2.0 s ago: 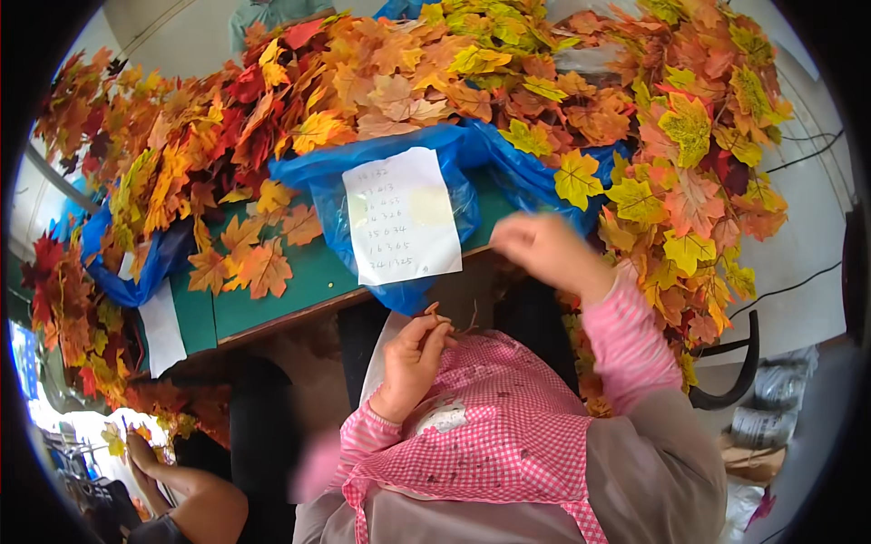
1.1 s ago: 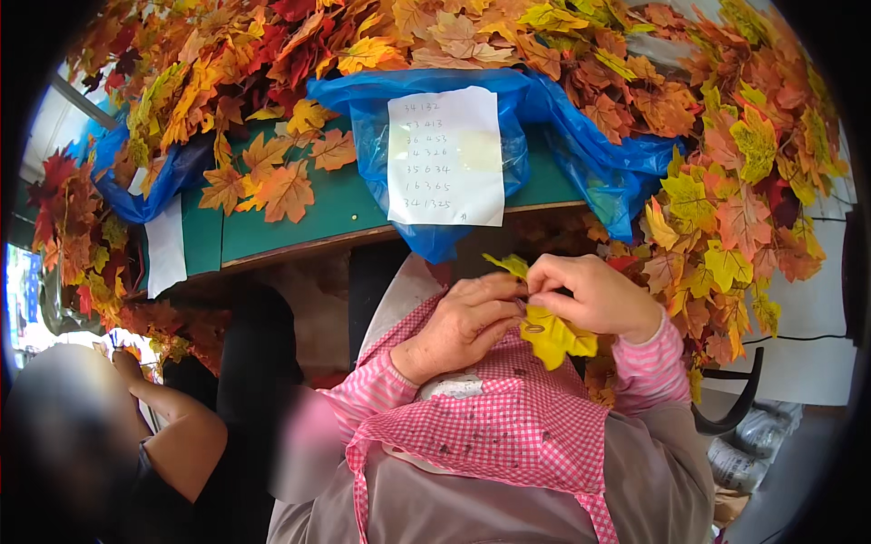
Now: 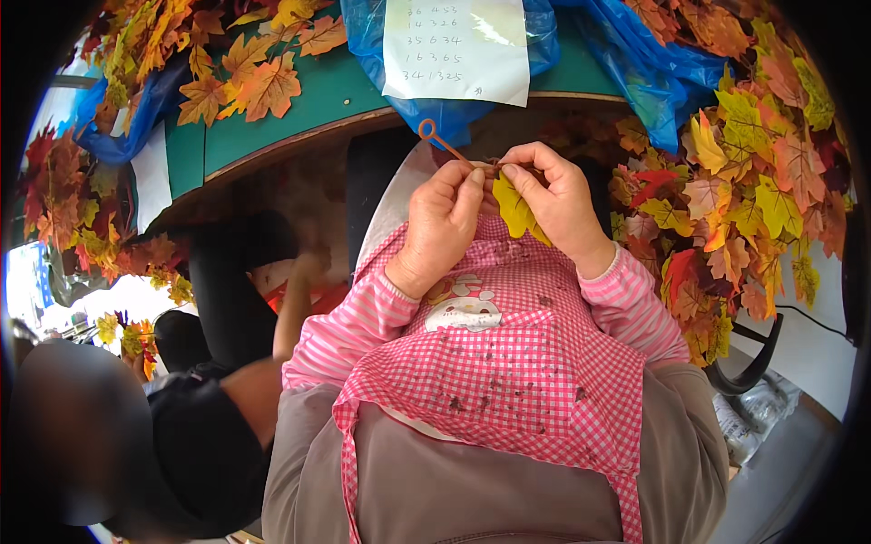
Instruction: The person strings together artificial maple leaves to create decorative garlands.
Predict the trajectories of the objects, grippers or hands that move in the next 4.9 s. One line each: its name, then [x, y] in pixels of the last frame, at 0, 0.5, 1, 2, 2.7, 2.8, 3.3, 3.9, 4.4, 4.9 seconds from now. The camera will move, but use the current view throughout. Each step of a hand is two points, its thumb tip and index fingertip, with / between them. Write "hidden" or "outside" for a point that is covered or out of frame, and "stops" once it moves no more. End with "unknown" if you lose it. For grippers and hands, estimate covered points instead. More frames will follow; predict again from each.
brown plastic garland stem with loop: [456, 154] [458, 154] [457, 154] [466, 154] [391, 175] [441, 170] [471, 189] [473, 174] [481, 175] [479, 182]
yellow-green maple leaf sprig: [517, 208] [520, 198] [519, 197] [521, 206] [439, 153] [438, 149] [452, 147] [464, 165] [488, 162] [471, 226]
left hand: [479, 175]/[492, 170] [482, 172]/[496, 170] [482, 171]/[494, 172] [484, 175]/[493, 178] [397, 176]/[417, 178] [398, 187]/[420, 198] [454, 233]/[472, 214] [458, 201]/[465, 185] [466, 181]/[473, 181] [473, 193]/[479, 198]
right hand: [507, 170]/[503, 163] [510, 160]/[502, 159] [507, 160]/[499, 159] [500, 171]/[491, 164] [511, 174]/[490, 184] [506, 179]/[491, 178] [507, 187]/[499, 191] [521, 162]/[509, 174] [525, 175]/[513, 180] [557, 151]/[560, 142]

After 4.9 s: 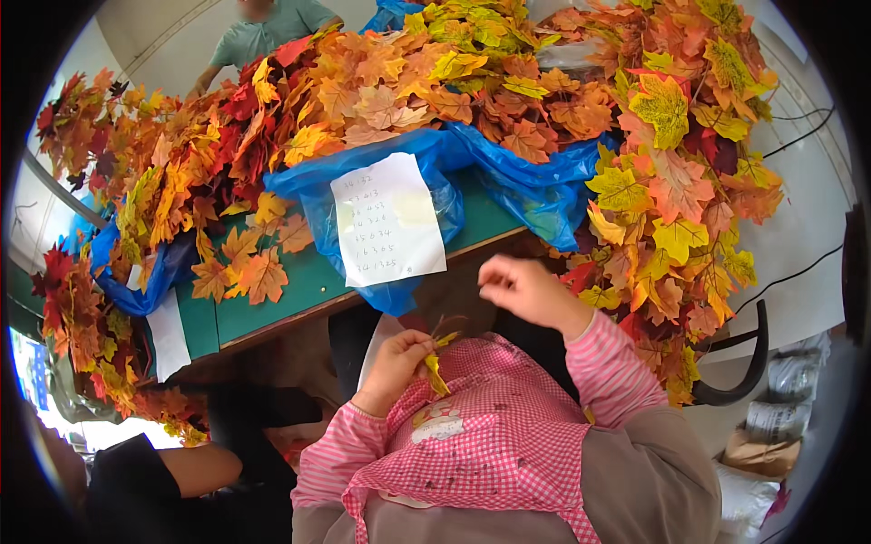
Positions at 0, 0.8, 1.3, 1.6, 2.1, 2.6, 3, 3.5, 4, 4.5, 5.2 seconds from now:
yellow-green maple leaf sprig: [435, 369] [433, 362] [432, 360] [436, 369] [440, 367] [442, 360] [439, 340] [424, 326] [383, 343] [394, 373] [380, 382]
pale peach maple leaf sprig: hidden hidden [414, 94] [440, 236] [488, 365] [467, 353] [462, 359] [465, 355] [465, 365] [467, 384] [455, 370]
left hand: [433, 343]/[438, 345] [425, 334]/[431, 336] [421, 334]/[426, 336] [427, 340]/[432, 340] [437, 340]/[442, 338] [441, 346]/[442, 342] [440, 344]/[442, 342] [431, 348]/[433, 336] [445, 336]/[441, 327] [455, 349]/[456, 338] [431, 345]/[426, 344]
right hand: [484, 293]/[485, 284] [426, 150]/[428, 147] [406, 70]/[401, 74] [455, 248]/[460, 245] [464, 345]/[466, 344] [460, 332]/[453, 329] [458, 334]/[454, 329] [470, 317]/[464, 309] [455, 329]/[453, 321] [468, 352]/[458, 337] [520, 115]/[523, 116]

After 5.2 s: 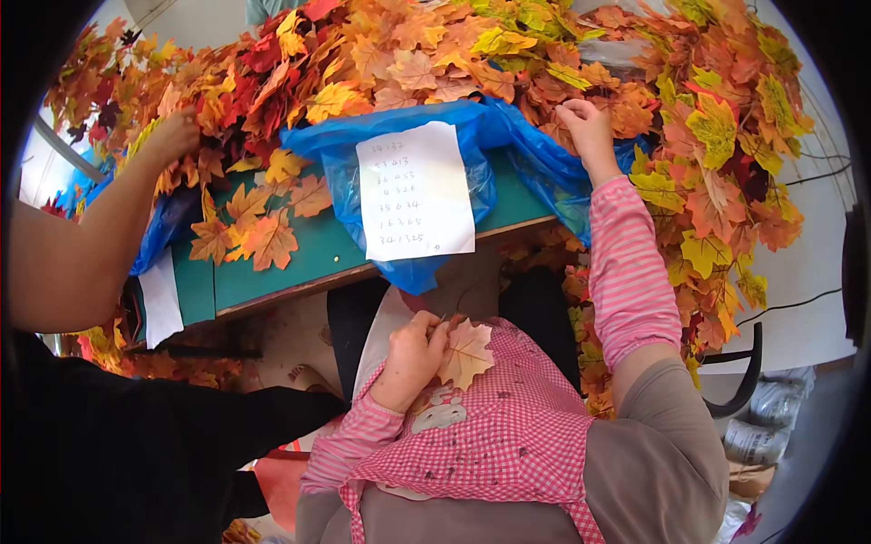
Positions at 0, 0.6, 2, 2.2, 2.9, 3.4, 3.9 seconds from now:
pale peach maple leaf sprig: [465, 354] [469, 355] [472, 374] [470, 373] [473, 381] [467, 384] [465, 386]
red-orange maple leaf sprig: [559, 131] [528, 205] [471, 341] [475, 337] [472, 350] [471, 355] [469, 358]
right hand: [557, 102]/[558, 104] [544, 164]/[542, 159] [469, 308]/[463, 305] [475, 305]/[469, 302] [467, 317]/[462, 312] [466, 321]/[461, 315] [463, 332]/[457, 318]

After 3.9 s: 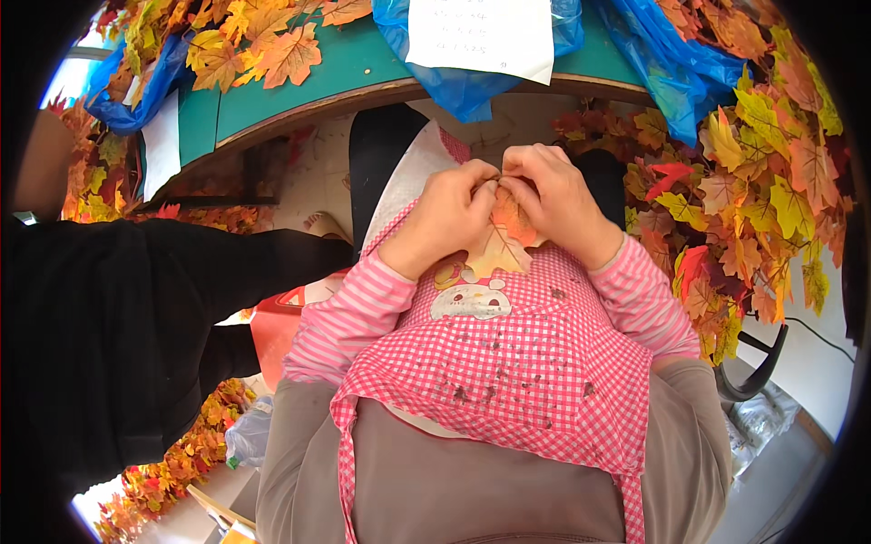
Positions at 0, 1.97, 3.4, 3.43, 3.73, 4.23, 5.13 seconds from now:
brown plastic garland stem with loop: [497, 177] [406, 183] [469, 153] [466, 157] [457, 165] [450, 167] [405, 185]
yellow-green maple leaf sprig: hidden [364, 167] [397, 149] [398, 153] [400, 156] [403, 154] [416, 173]
red-orange maple leaf sprig: [513, 216] [427, 228] [458, 236] [457, 242] [455, 248] stops
yellow-green maple leaf sprig: hidden outside [533, 170] [524, 176] [512, 185] [508, 185] [492, 218]
left hand: [491, 182]/[494, 180] [426, 165]/[424, 161] [470, 165]/[468, 157] [471, 166]/[470, 157] [469, 170]/[469, 161] [470, 169]/[470, 160] [467, 200]/[467, 191]
right hand: [511, 185]/[507, 164] [659, 4]/[651, 6] [534, 122]/[524, 115] [522, 132]/[513, 125] [501, 151]/[493, 145] [497, 152]/[493, 148] [478, 188]/[471, 180]

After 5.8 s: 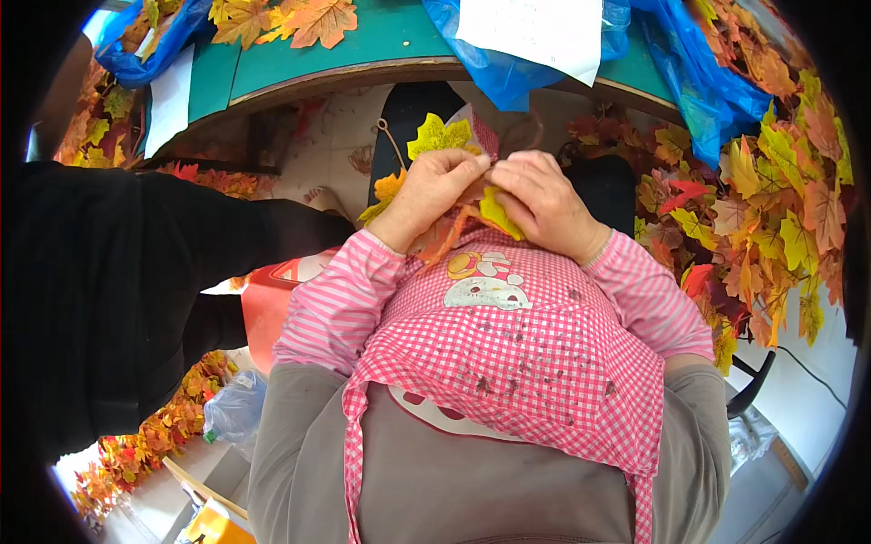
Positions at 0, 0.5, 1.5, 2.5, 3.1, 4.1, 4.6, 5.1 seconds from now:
brown plastic garland stem with loop: [435, 166] [445, 169] [448, 158] [407, 180] [401, 176] [407, 171] [365, 154] [421, 139]
yellow-green maple leaf sprig: [430, 147] [393, 128] [387, 143] [397, 147] [401, 142] [331, 188] [303, 183] [342, 120]
pale peach maple leaf sprig: hidden hidden [375, 199] [376, 207] [379, 202] [332, 151] [301, 118] [353, 160]
red-orange maple leaf sprig: [444, 237] [428, 243] hidden [434, 246] [437, 237] [403, 224] hidden hidden
yellow-green maple leaf sprig: [499, 214] [492, 192] [476, 191] [481, 213] [480, 212] [459, 135] [424, 113] [405, 107]
orange maple leaf sprig: hidden hidden outside [510, 185] [506, 185] [474, 190] [460, 186] [473, 166]
left hand: [484, 166]/[486, 176] [472, 172]/[473, 162] [463, 159]/[462, 152] [474, 167]/[473, 160] [474, 166]/[475, 160] [440, 157]/[442, 154] [423, 164]/[423, 148] [453, 158]/[456, 144]
right hand: [501, 195]/[496, 178] [519, 163]/[514, 152] outside [504, 156]/[498, 148] [498, 156]/[492, 151] [512, 152]/[496, 152] [488, 148]/[481, 153] [493, 141]/[490, 142]

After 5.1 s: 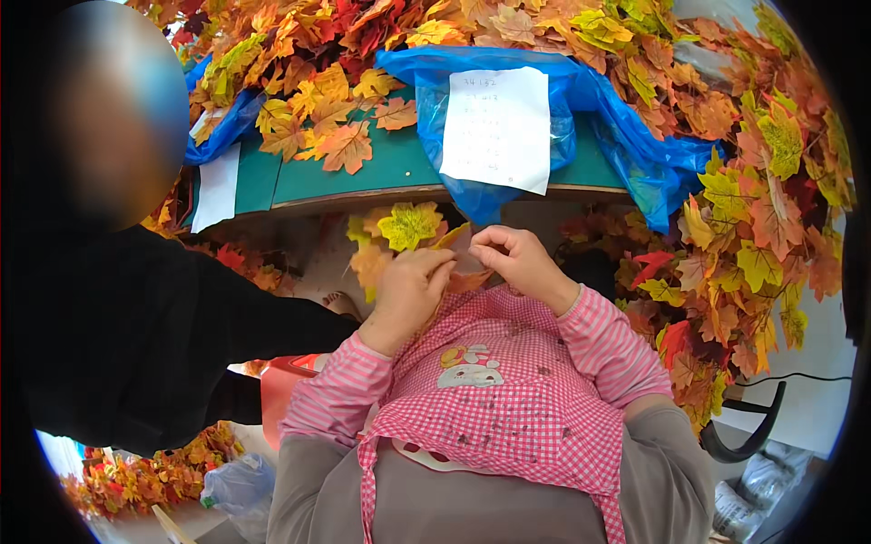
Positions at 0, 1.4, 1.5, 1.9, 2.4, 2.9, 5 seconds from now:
brown plastic garland stem with loop: [422, 252] [401, 266] [403, 264] stops
yellow-green maple leaf sprig: [410, 226] [412, 255] [413, 255] [408, 256] [409, 260] [403, 257] [400, 252]
orange maple leaf sprig: [463, 272] [467, 292] [467, 290] [462, 287] stops
right hand: [476, 251]/[475, 252] outside outside [435, 25]/[448, 12] outside outside outside

